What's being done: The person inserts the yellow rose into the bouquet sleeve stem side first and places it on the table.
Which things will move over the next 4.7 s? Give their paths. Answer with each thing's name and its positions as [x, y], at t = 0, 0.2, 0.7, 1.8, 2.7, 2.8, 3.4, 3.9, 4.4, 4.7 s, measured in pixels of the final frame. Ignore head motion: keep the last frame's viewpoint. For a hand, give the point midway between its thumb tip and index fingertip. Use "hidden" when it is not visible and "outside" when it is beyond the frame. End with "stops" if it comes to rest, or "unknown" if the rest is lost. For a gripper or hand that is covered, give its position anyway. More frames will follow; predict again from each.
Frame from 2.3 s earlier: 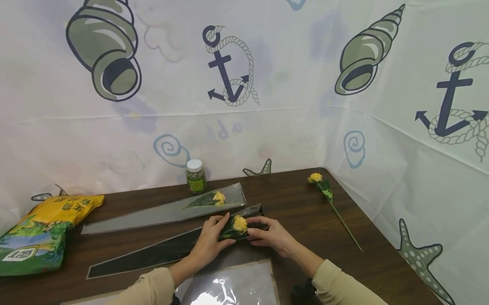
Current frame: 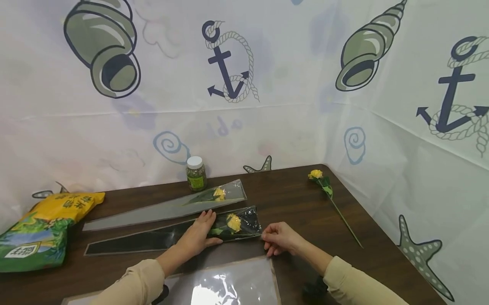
white bouquet sleeve: [201, 286] [201, 286] [184, 290] [180, 276] [179, 277] [179, 277] [177, 272] [184, 262] [184, 266] [185, 261]
left hand: [212, 227] [214, 228] [243, 284] [240, 271] [251, 258] [252, 255] [251, 249] stops
right hand: [255, 238] [265, 240] [269, 255] [266, 275] [259, 271] [258, 271] [258, 266] [263, 261] [305, 203] [331, 202]

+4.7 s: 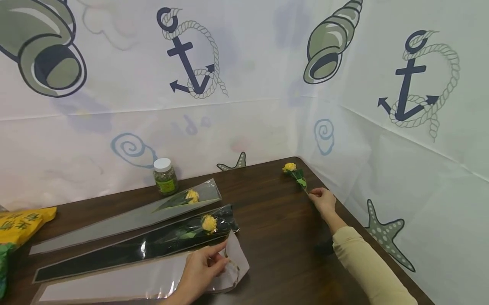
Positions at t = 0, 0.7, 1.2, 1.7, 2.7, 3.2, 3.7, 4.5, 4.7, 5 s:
white bouquet sleeve: [151, 279] [148, 279] [148, 279] [148, 284] [154, 288] [156, 288] [166, 285] stops
yellow rose: [307, 191] [286, 184] [275, 190] [270, 202] [265, 211] [259, 212] [251, 220] [252, 222] [250, 222] [248, 228]
left hand: [224, 250] [224, 250] [226, 247] [228, 236] [232, 239] [232, 238] [233, 233] stops
right hand: [305, 194] [277, 196] [262, 200] [254, 214] [251, 211] [248, 216] [241, 228] [251, 216] [251, 219] [245, 224]

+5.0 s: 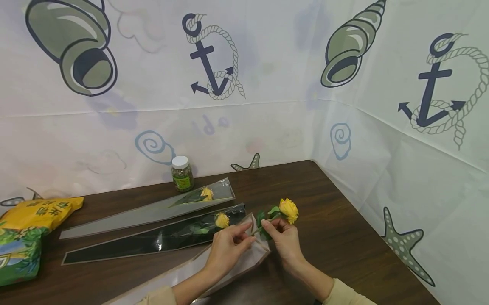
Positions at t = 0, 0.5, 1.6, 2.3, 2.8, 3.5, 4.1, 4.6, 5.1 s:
white bouquet sleeve: [182, 276] [182, 276] [184, 275] [182, 274] [175, 273] [169, 272] [175, 273] [178, 280] [177, 279]
yellow rose: [262, 226] [260, 230] [255, 233] [252, 235] [249, 237] [245, 241] [244, 241] [237, 249] [227, 260]
left hand: [248, 230] [247, 230] [247, 229] [245, 226] [246, 226] [245, 226] [241, 229] [224, 254] [227, 256]
right hand: [258, 223] [257, 218] [260, 215] [258, 220] [255, 225] [253, 231] [249, 239] [255, 236] [246, 251]

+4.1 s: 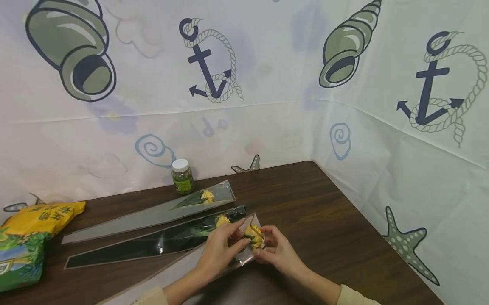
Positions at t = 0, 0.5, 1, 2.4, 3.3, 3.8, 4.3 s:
white bouquet sleeve: [176, 275] [179, 282] [178, 282] [160, 285] [156, 286] [155, 281] [152, 283]
yellow rose: [244, 243] [237, 251] [227, 262] [209, 270] [207, 272] [207, 273] [203, 275]
left hand: [241, 230] [225, 256] [228, 258] [209, 265] [205, 268] [206, 270] [200, 269]
right hand: [250, 240] [255, 238] [246, 253] [256, 264] [257, 272] [259, 280] [257, 278]

